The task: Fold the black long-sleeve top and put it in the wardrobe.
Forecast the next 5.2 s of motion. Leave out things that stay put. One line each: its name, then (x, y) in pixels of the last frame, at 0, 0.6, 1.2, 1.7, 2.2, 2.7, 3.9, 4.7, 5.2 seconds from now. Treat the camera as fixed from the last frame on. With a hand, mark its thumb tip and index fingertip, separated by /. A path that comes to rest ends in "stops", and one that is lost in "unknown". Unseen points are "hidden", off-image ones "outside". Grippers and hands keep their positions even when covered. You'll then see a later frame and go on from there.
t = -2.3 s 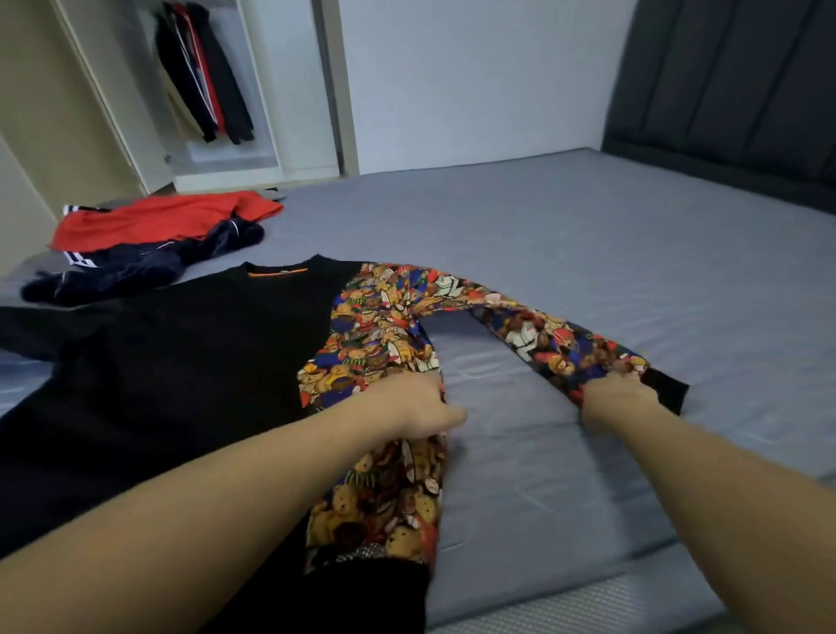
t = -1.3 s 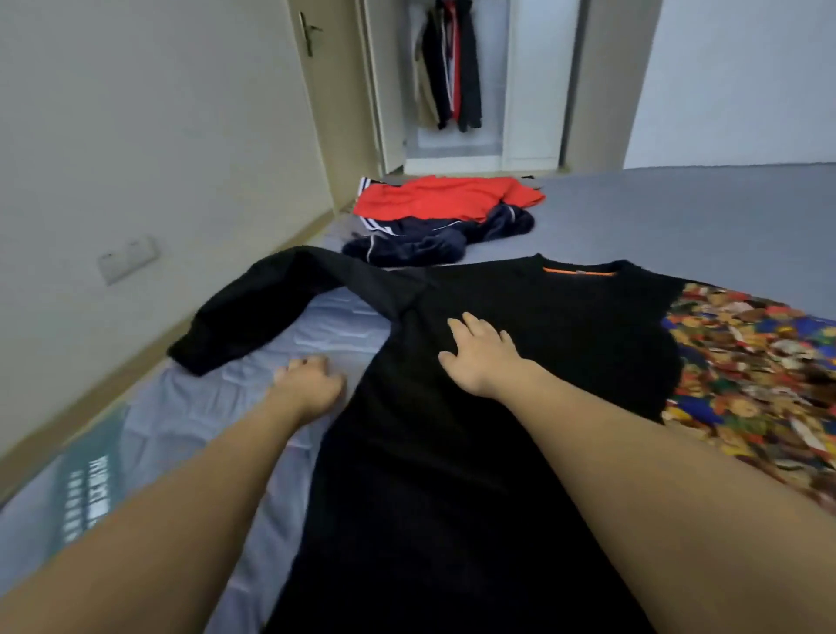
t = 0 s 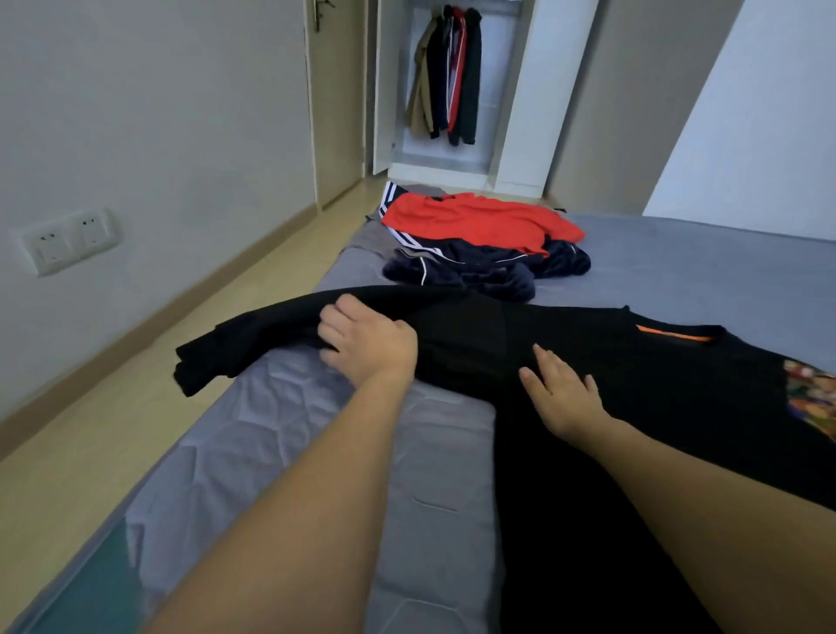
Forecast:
black long-sleeve top with teddy bear print: (653, 451) (660, 458) (664, 454) (675, 505) (626, 474) (626, 462) (636, 477) (593, 467) (593, 467)
left hand: (392, 330)/(350, 310) (634, 351)/(587, 326) (613, 348)/(612, 333) (625, 414)/(651, 373) outside/(835, 397) (781, 444)/(823, 398) (544, 307)/(512, 299) (563, 361)/(517, 338) (300, 361)/(263, 384)
right hand: (522, 367)/(533, 344) (760, 382)/(766, 364) (787, 383)/(786, 371) outside outside outside (702, 396)/(695, 369) (745, 410)/(761, 389) (506, 342)/(510, 330)

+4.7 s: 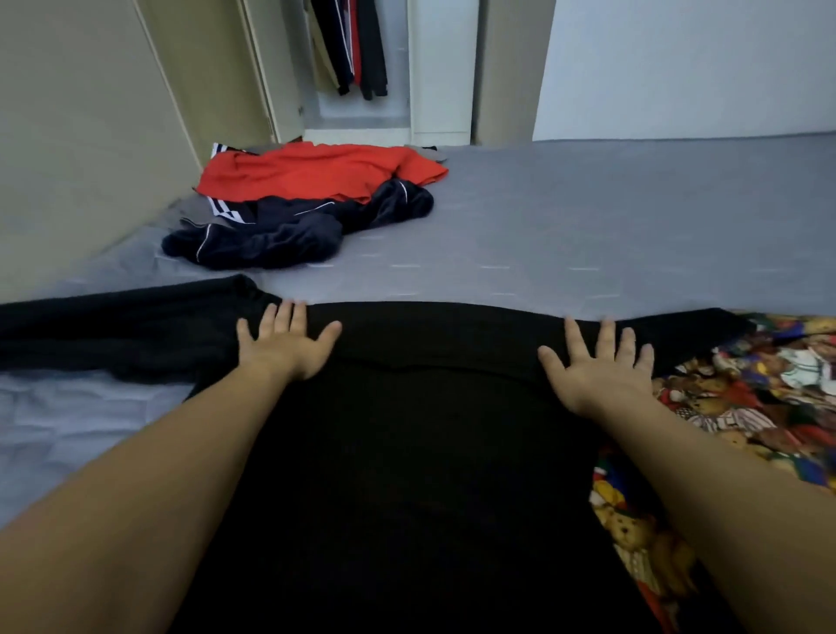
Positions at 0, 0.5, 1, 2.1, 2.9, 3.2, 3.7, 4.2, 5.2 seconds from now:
black long-sleeve top with teddy bear print: (444, 451) (444, 451) (390, 361) (463, 446) (450, 438) (438, 457) (438, 457) (438, 457) (541, 466)
left hand: (340, 322)/(302, 303) outside outside (370, 337)/(377, 345) (326, 304)/(310, 274) (319, 336)/(296, 307) (300, 304)/(281, 298) (359, 367)/(309, 341) outside
right hand: (546, 346)/(575, 317) (246, 311)/(278, 295) (228, 308)/(247, 291) (588, 280)/(567, 343) (581, 336)/(576, 327) (460, 329)/(473, 290) (511, 355)/(535, 311) (546, 375)/(576, 334) outside

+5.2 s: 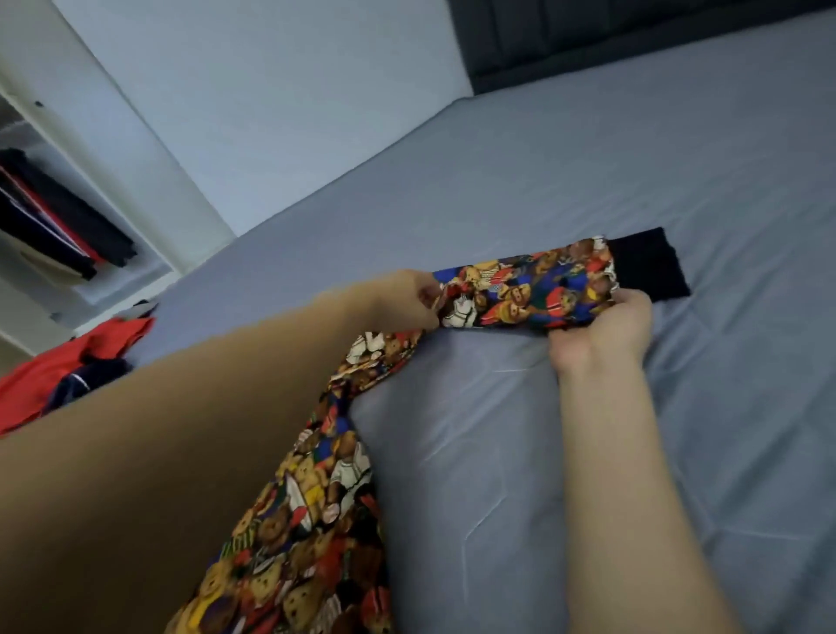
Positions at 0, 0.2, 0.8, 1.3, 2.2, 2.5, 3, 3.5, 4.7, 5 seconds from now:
black long-sleeve top with teddy bear print: (281, 536) (294, 552) (250, 563) (297, 547) (289, 543) (321, 546) (321, 546) (321, 546) (299, 505) (287, 480)
left hand: (431, 320)/(433, 299) (461, 321)/(458, 309) (158, 414)/(175, 417) (97, 494)/(111, 496) outside (54, 521)/(58, 495) (7, 590)/outside outside outside outside
right hand: (601, 288)/(573, 260) (582, 283)/(561, 267) (264, 252)/(260, 293) (286, 431)/(308, 352) (188, 418)/(225, 377) (192, 431)/(236, 382) (180, 486)/(210, 425) outside (214, 586)/(259, 525) (155, 397)/(143, 385)

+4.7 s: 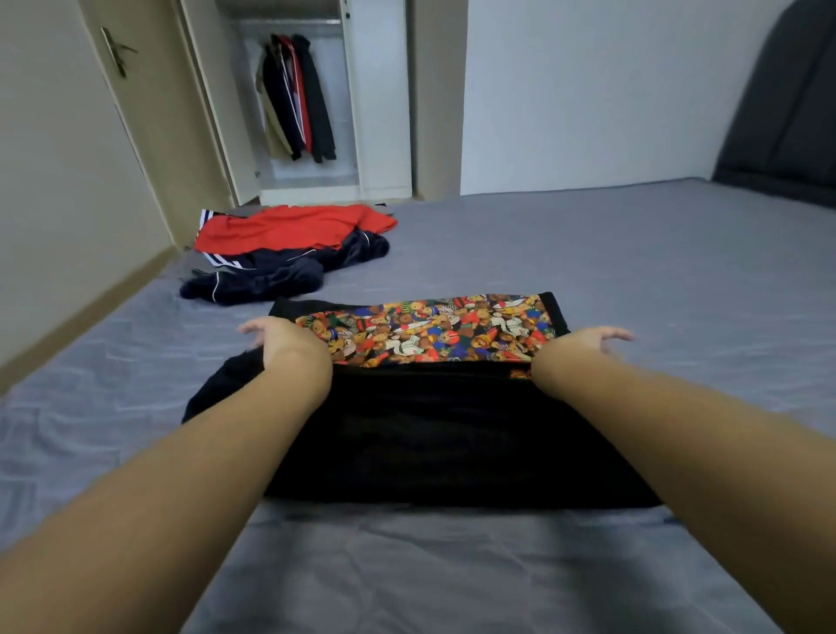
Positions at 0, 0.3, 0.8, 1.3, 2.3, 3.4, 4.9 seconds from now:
black long-sleeve top with teddy bear print: (425, 412) (422, 389) (429, 418) (433, 418) (443, 412) (354, 357) (363, 418)
left hand: (289, 372)/(284, 365) (301, 293)/(300, 287) (335, 304)/(319, 310) (313, 305)/(308, 306) (302, 314)/(282, 310) (110, 310)/(122, 318) (601, 585)/(594, 499)
right hand: (571, 404)/(592, 390) (559, 284)/(570, 274) (537, 296)/(545, 294) (545, 312)/(552, 312) (397, 325)/(403, 312) (174, 229)/(182, 229) (567, 368)/(584, 369)

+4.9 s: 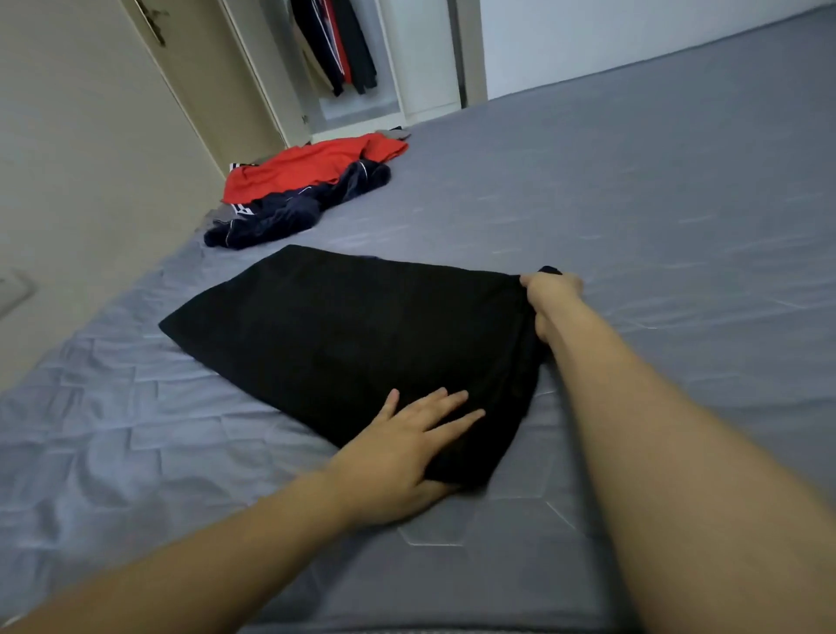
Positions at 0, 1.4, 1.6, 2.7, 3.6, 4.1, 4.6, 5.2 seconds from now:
black long-sleeve top with teddy bear print: (385, 346) (291, 321) (295, 328) (294, 324) (280, 361) (275, 328) hidden hidden
left hand: (469, 482)/(486, 407) (178, 314)/(182, 323) (189, 320)/(186, 322) (217, 260)/(224, 285) (208, 365)/(216, 331) (193, 261)/(204, 278) unknown
right hand: (515, 282)/(547, 282) (269, 239)/(297, 231) (273, 249)/(298, 239) (263, 215)/(290, 241) (346, 261)/(373, 275) (297, 198)/(331, 237) unknown

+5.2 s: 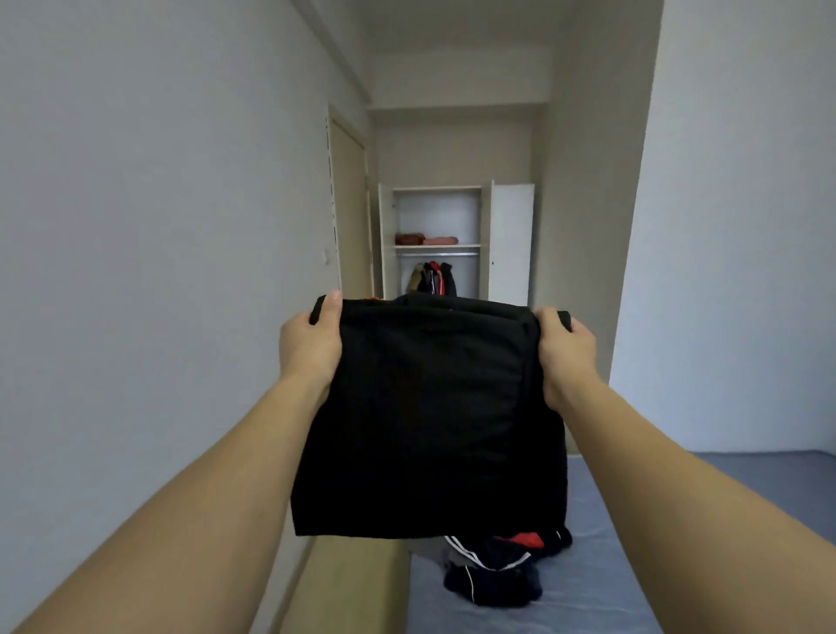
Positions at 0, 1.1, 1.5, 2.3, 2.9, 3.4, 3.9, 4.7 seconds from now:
black long-sleeve top with teddy bear print: (434, 418) (357, 288) (373, 275) (409, 258) (435, 242) (440, 222) (444, 220) (444, 247)
left hand: (331, 289)/(340, 323) (317, 236)/(315, 242) (346, 233)/(346, 244) (390, 229)/(389, 236) (421, 221)/(420, 221) (428, 204)/(427, 204) (431, 205)/(431, 207) (428, 239)/(428, 240)
right hand: (537, 314)/(539, 329) (406, 250)/(402, 258) (410, 251)/(408, 253) (436, 241)/(433, 242) (453, 219)/(455, 228) (449, 209)/(455, 208) (455, 207)/(458, 204) (454, 237)/(456, 237)

